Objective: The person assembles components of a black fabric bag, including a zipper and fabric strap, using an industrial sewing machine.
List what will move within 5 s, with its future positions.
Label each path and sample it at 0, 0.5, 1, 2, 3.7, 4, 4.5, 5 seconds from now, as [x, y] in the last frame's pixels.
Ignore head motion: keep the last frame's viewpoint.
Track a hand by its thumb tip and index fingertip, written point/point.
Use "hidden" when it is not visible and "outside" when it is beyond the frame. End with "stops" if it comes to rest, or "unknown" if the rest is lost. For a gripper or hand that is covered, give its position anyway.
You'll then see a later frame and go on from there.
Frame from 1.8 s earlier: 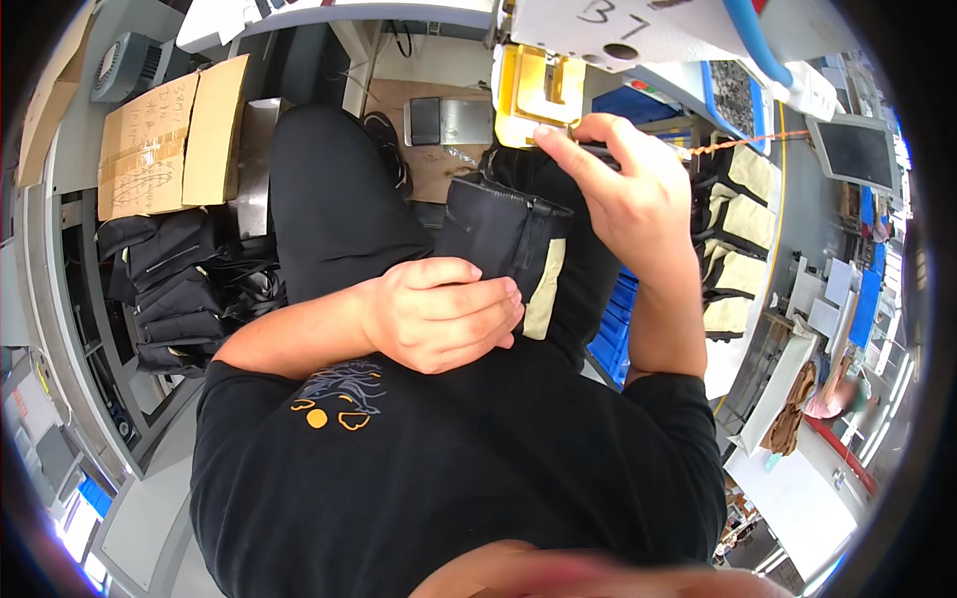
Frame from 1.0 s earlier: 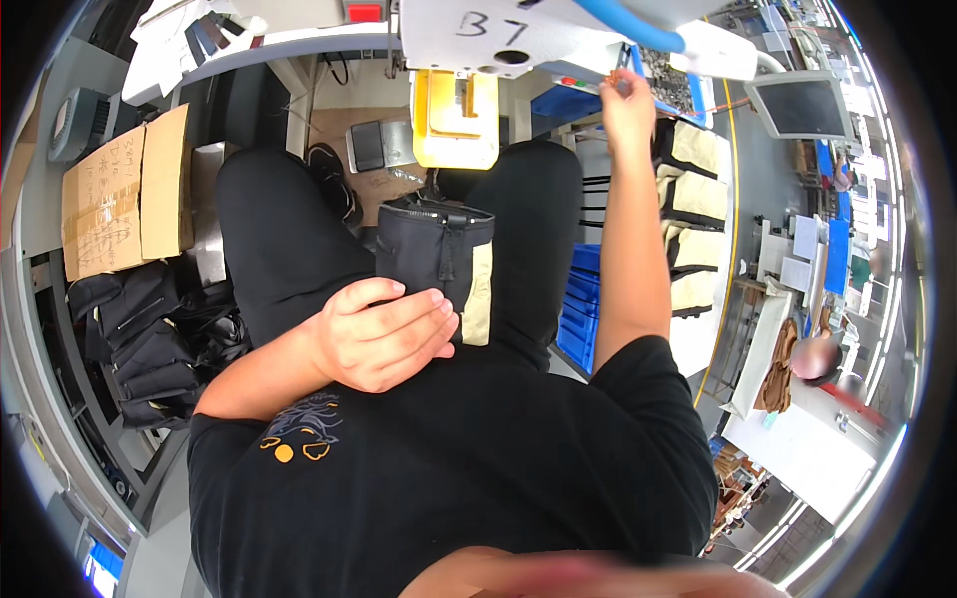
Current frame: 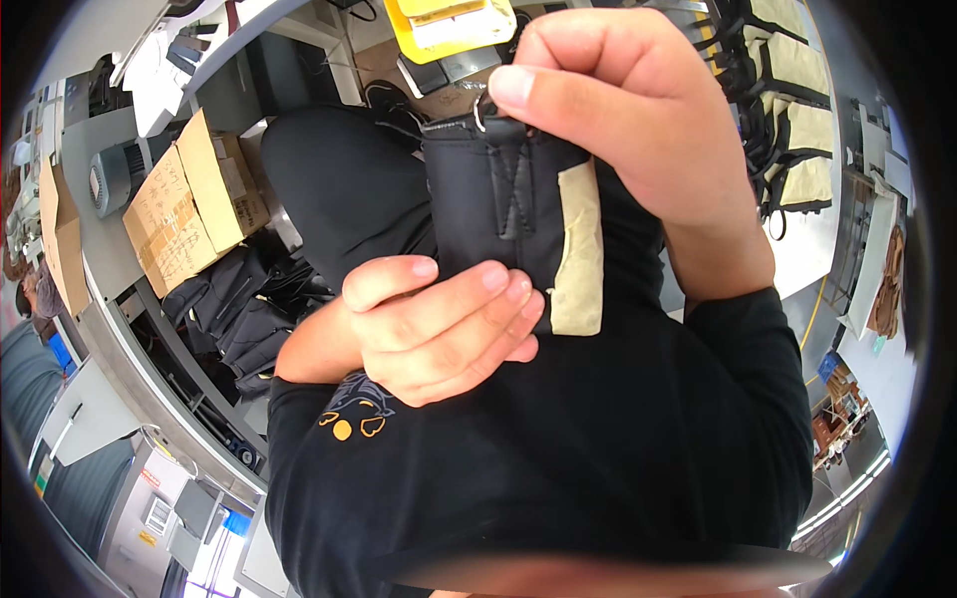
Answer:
black and cream zippered bag: [511, 221] [516, 211] [517, 207] [390, 294] [430, 243] [437, 247] [451, 252] [463, 243]
left hand: [525, 325]/[522, 306] [531, 319]/[527, 302] [538, 325]/[527, 297] [274, 411]/[288, 366] [349, 290]/[356, 154] [373, 295]/[369, 142] [398, 264]/[384, 136] [387, 285]/[397, 152]
right hand: [499, 96]/[531, 133] [496, 67]/[540, 117] [498, 56]/[537, 111] [521, 224]/[505, 199] [585, 353]/[557, 293] [551, 376]/[538, 331] [530, 405]/[519, 358] [625, 407]/[622, 319]

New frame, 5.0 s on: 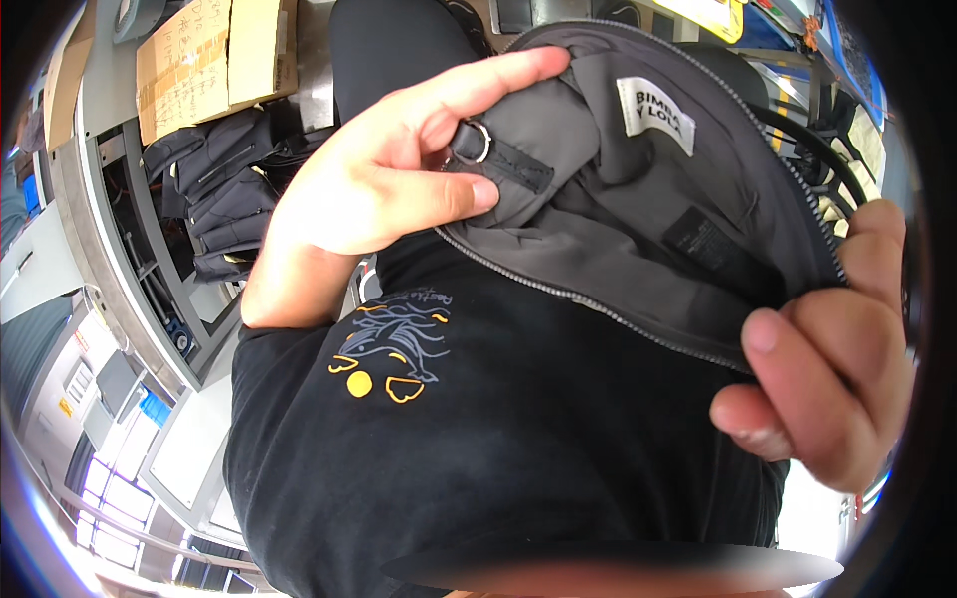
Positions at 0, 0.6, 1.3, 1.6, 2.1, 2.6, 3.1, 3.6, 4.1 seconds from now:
black and cream zippered bag: [636, 197] [678, 202] [632, 161] [568, 183] [567, 199] [578, 190] [584, 173] [550, 195] [509, 196]
left hand: [486, 201]/[544, 64] [508, 235]/[568, 89] [486, 231]/[498, 211] [492, 296]/[523, 263] [496, 294]/[499, 291] [523, 240]/[524, 230] [505, 272]/[529, 227] [506, 316]/[506, 283] [377, 294]/[329, 239]
right hand: [728, 422]/[775, 343] [776, 373]/[819, 259] [640, 309]/[638, 283] [602, 317]/[587, 287] [604, 342]/[613, 352] [621, 324]/[648, 354] [631, 275]/[646, 265] [585, 274]/[602, 204] [618, 132]/[614, 101]

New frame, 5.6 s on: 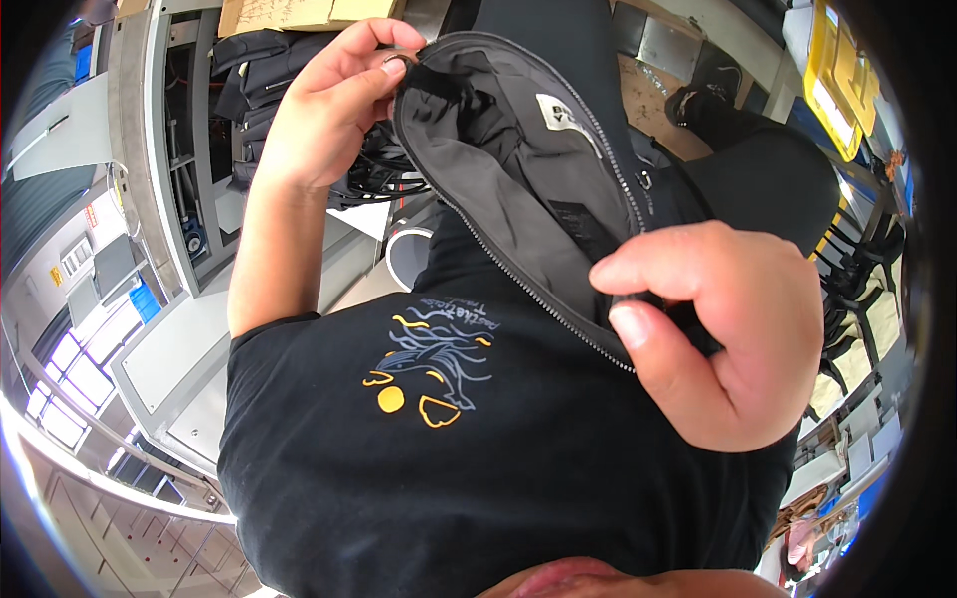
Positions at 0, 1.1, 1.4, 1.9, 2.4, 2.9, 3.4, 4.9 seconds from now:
black and cream zippered bag: [531, 187] [552, 250] [562, 256] [577, 278] [570, 290] [568, 295] [571, 287] [696, 245]
left hand: [394, 65]/[413, 43] [440, 136]/[485, 28] [466, 147]/[514, 34] [478, 171]/[543, 53] [534, 181]/[562, 67] [532, 158]/[611, 91] [530, 109]/[612, 54] [551, 210]/[633, 148]
right hand: [637, 308]/[613, 282] [607, 460]/[606, 456] [594, 508]/[592, 480] [629, 509]/[621, 500] [626, 509]/[623, 493] [625, 511]/[612, 498] [647, 492]/[656, 472] [818, 380]/[846, 305]

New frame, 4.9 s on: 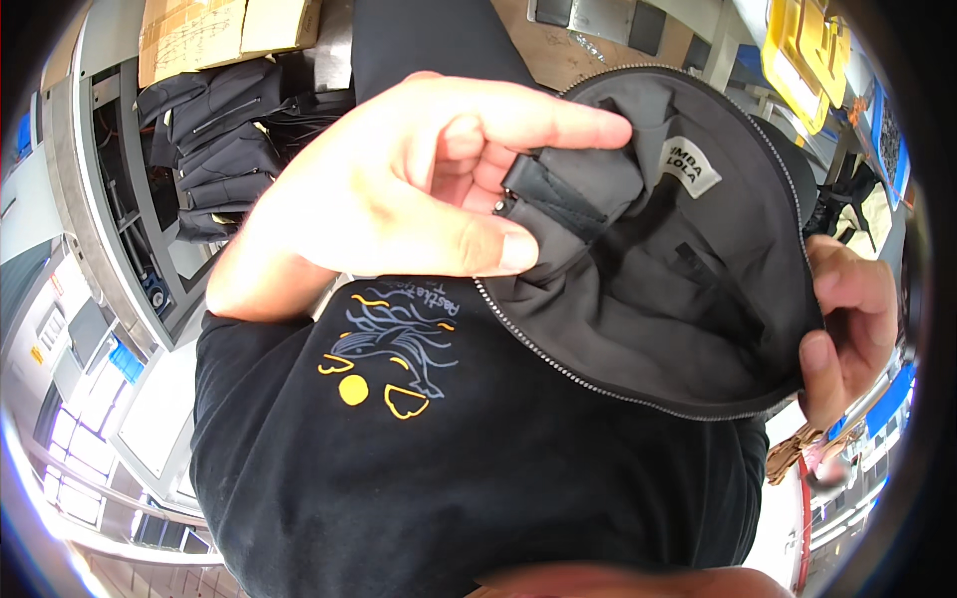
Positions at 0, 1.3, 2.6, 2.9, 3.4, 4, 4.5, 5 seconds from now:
black and cream zippered bag: [650, 247] [478, 46] [467, 58] [469, 59] [472, 74] [795, 161] [883, 235] [874, 213]
left hand: [486, 237]/[570, 145] [310, 93]/[335, 62] [332, 61]/[350, 47] [329, 61]/[335, 76] [334, 80]/[348, 47] [543, 23]/[556, 17] [550, 61]/[552, 52] [526, 55]/[529, 46]
right hand: [796, 361]/[821, 283] [586, 140]/[606, 91] [549, 58]/[522, 36] [554, 49]/[534, 41] [534, 69]/[516, 42] [832, 235]/[835, 217] [890, 245]/[895, 261] [853, 201]/[858, 203]

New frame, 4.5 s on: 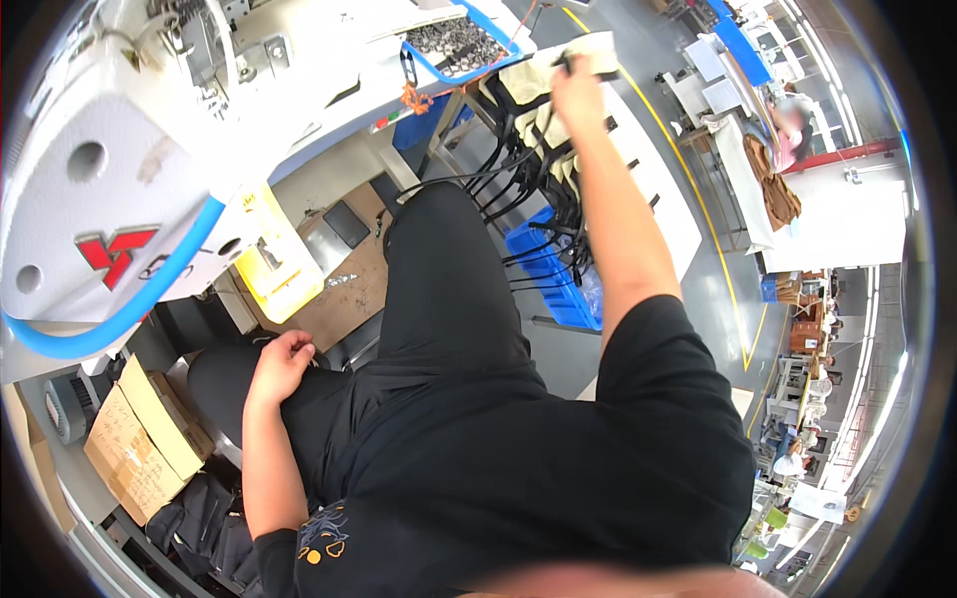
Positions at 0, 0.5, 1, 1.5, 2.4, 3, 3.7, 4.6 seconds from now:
left hand: [309, 347]/[306, 339] [299, 357]/[296, 349] [307, 351]/[303, 343] [298, 357]/[294, 349] [304, 350]/[299, 342] [312, 351]/[305, 346] [336, 389]/[354, 409] [326, 331]/[301, 307]
right hand: [557, 72]/[577, 64] [523, 107]/[527, 99] [442, 49]/[442, 46] [432, 42]/[438, 46] [436, 60]/[433, 55] [467, 40]/[472, 38] [357, 282]/[342, 241] [361, 73]/[350, 57]

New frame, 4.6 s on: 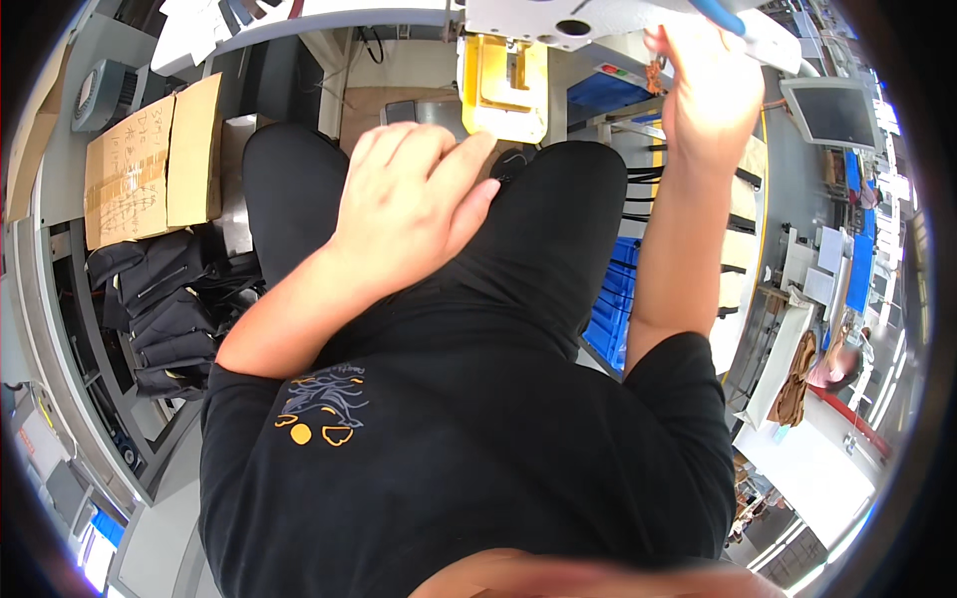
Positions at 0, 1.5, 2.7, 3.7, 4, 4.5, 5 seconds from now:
short black fabric strap: hidden hidden hidden hidden hidden [440, 32] [371, 42]
left hand: [479, 181]/[487, 142] [477, 161]/[478, 104] [433, 145]/[431, 81] [438, 110]/[460, 47] [430, 132]/[440, 63] [395, 156]/[412, 27] [346, 164]/[373, 57]
right hand: [683, 29]/[677, 10] [544, 14]/[535, 7] [509, 130]/[482, 96] [500, 136]/[487, 107] [548, 130]/[547, 98] [511, 131]/[505, 131] [557, 110]/[557, 71]

